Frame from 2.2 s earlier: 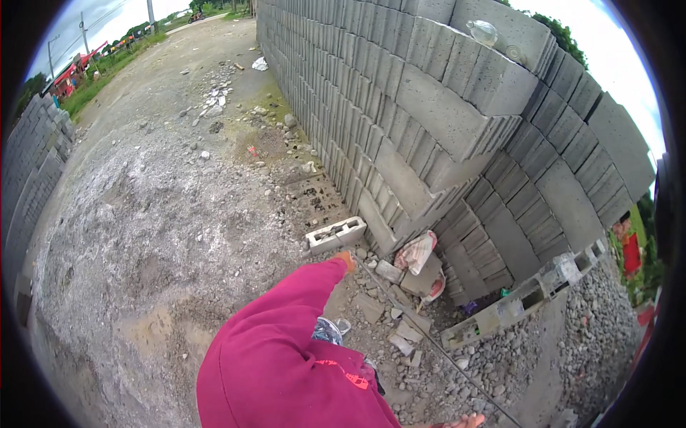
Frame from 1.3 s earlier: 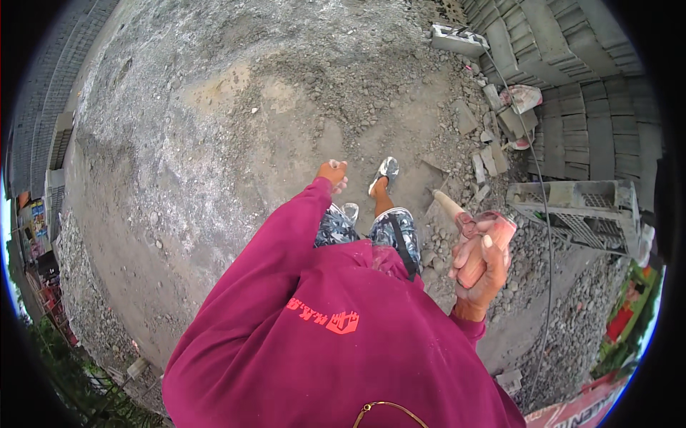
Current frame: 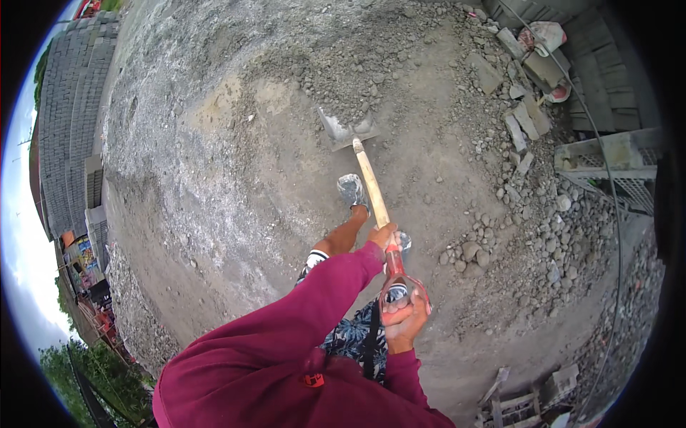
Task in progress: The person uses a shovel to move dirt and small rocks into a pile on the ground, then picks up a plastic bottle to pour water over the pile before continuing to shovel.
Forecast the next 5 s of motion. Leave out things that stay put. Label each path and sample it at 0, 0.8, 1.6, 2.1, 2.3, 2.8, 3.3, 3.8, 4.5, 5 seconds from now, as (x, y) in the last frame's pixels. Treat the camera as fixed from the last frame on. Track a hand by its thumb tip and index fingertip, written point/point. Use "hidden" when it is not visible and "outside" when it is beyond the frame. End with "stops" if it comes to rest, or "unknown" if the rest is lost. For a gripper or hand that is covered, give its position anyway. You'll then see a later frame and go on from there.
wooden shovel with red D-grip: (377, 203) (375, 148) (381, 180) (368, 265) (312, 307) (229, 409) (274, 335) (349, 238) (318, 118) (318, 85)
left hand: (396, 223)/(394, 226) (369, 142)/(370, 152) (375, 151)/(376, 155) (377, 254)/(385, 257) (326, 290)/(331, 290) (229, 393)/(234, 390) (294, 299)/(302, 297) (372, 241)/(373, 246) (347, 139)/(347, 145) (344, 100)/(344, 105)
right hand: (418, 292)/(413, 292) (433, 237)/(431, 239) (456, 291)/(451, 293) (495, 372)/(492, 371) (405, 373)/(406, 373) (217, 417)/(213, 408) (260, 402)/(259, 382) (399, 362)/(408, 343) (360, 169)/(359, 167) (356, 110)/(363, 107)

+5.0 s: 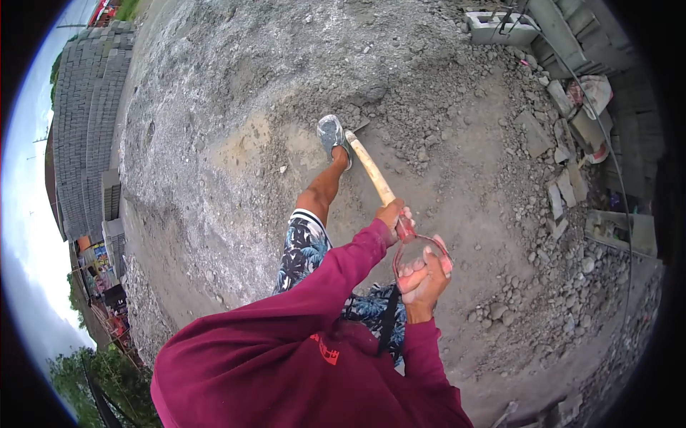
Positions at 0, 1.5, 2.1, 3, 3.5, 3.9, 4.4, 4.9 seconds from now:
wooden shovel with red D-grip: (379, 184) (403, 268) (354, 359) (273, 398) (351, 393) (410, 355) (436, 312) (451, 224)
left hand: (404, 195)/(403, 199) (396, 229)/(398, 235) (366, 336)/(372, 337) (287, 373)/(294, 371) (372, 383)/(374, 380) (421, 344)/(417, 346) (439, 320)/(436, 321) (464, 252)/(461, 256)
right hand: (431, 246)/(435, 234) (487, 382)/(484, 379) outside (247, 426)/(247, 415) outside (419, 426)/(419, 421) (450, 380)/(446, 375) (477, 304)/(477, 298)

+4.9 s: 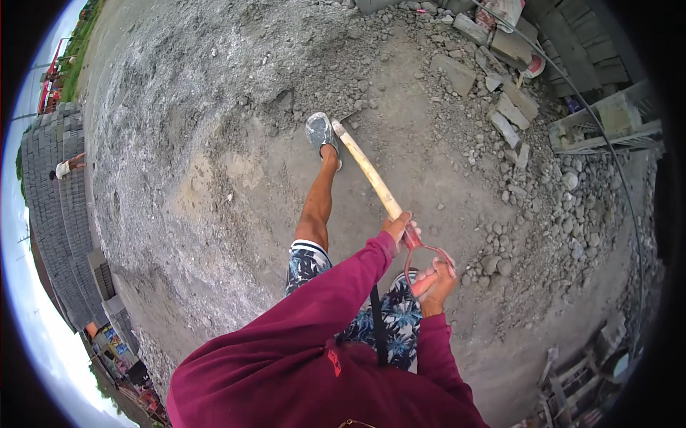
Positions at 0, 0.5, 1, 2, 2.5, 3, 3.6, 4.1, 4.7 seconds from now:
wooden shovel with red D-grip: (379, 187) (368, 185) (382, 223) (311, 413) outside outside (269, 354) (300, 177) (290, 164)
left hand: (408, 212)/(408, 217) (361, 149)/(362, 156) (370, 183)/(370, 187) (293, 399)/(297, 398) outside (287, 388)/(294, 383) (267, 272)/(278, 277) (320, 165)/(315, 174) (306, 147)/(307, 159)
right hand: (440, 261)/(440, 254) (434, 281)/(428, 283) (468, 333)/(464, 331) (380, 413)/(387, 413) outside outside outside (392, 272)/(394, 265) (390, 244)/(387, 253)

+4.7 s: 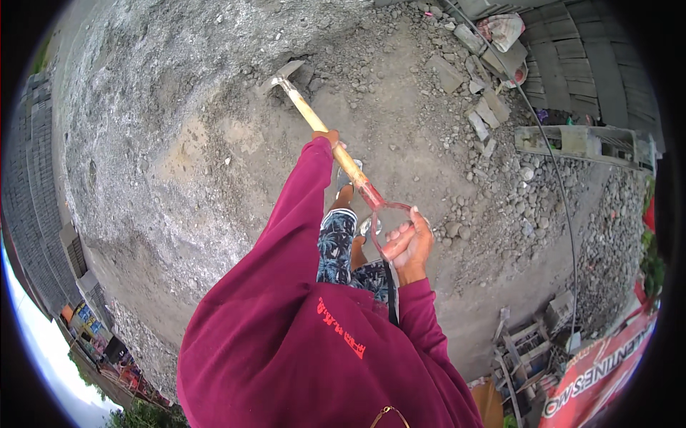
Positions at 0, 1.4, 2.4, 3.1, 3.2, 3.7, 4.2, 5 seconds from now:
wooden shovel with red D-grip: (337, 150) (473, 303) (406, 229) (408, 226) (412, 229) (412, 261) (398, 269) (364, 198)
left hand: (336, 132)/(333, 140) (472, 275)/(467, 274) (395, 193)/(396, 201) (399, 186)/(399, 196) (403, 190)/(403, 199) (402, 218)/(401, 219) (406, 264)/(410, 269) (387, 216)/(385, 218)
right hand: (418, 213)/(413, 217) (493, 373)/(501, 366) (447, 304)/(466, 286) (457, 299)/(473, 278) (464, 301)/(478, 281) (451, 356)/(457, 339) (444, 354)/(444, 352) (414, 262)/(413, 268)

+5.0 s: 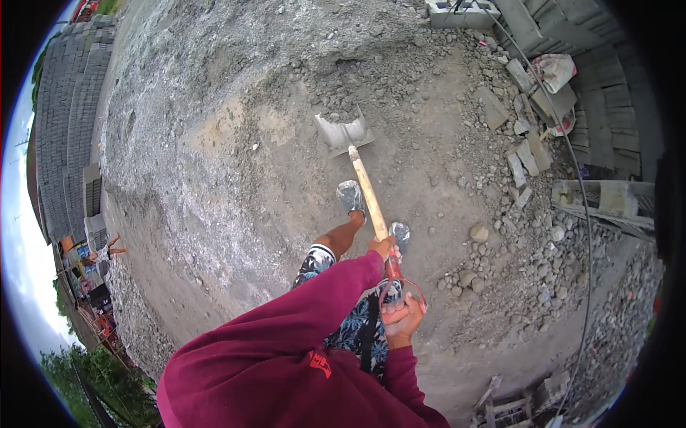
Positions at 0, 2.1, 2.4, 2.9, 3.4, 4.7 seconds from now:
wooden shovel with red D-grip: (373, 209) (398, 286) (311, 332) (243, 423) (287, 363) (386, 144)
left hand: (395, 237)/(392, 239) (387, 268)/(395, 269) (306, 318)/(311, 317) (243, 407)/(248, 404) (307, 323)/(316, 318) (403, 171)/(401, 175)
right hand: (410, 294)/(407, 301) (503, 392)/(501, 391) (387, 372)/(388, 369) outside outside (420, 216)/(417, 207)

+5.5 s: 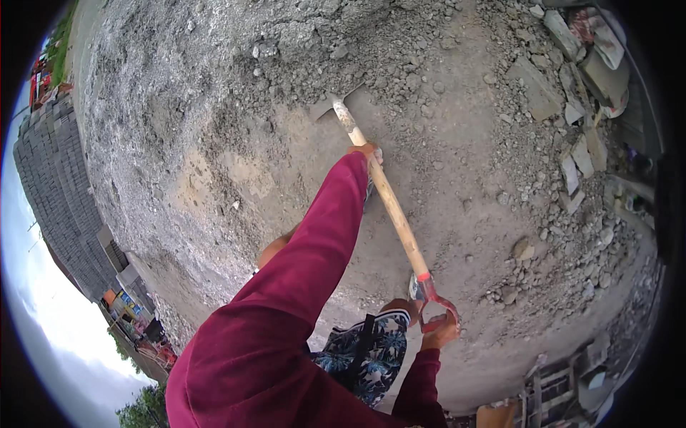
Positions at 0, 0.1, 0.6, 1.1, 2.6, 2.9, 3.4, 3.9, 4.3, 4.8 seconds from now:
wooden shovel with red D-grip: (384, 190) (395, 200) (408, 305) (429, 404) outside (422, 397) (446, 340) (466, 237) (445, 190) (442, 218)
left hand: (381, 144)/(379, 152) (390, 157)/(387, 162) (404, 261)/(405, 260) (423, 376)/(428, 371) (385, 416)/(390, 408) (438, 376)/(436, 373) (453, 332)/(450, 330) (493, 242)/(487, 241) (445, 206)/(433, 208) (442, 178)/(439, 180)
right hand: (455, 311)/(449, 314) (458, 324)/(453, 327) (471, 407)/(468, 404) outside outside outside (452, 408)/(450, 404) (513, 338)/(511, 335) (482, 302)/(479, 302) (472, 348)/(470, 347)

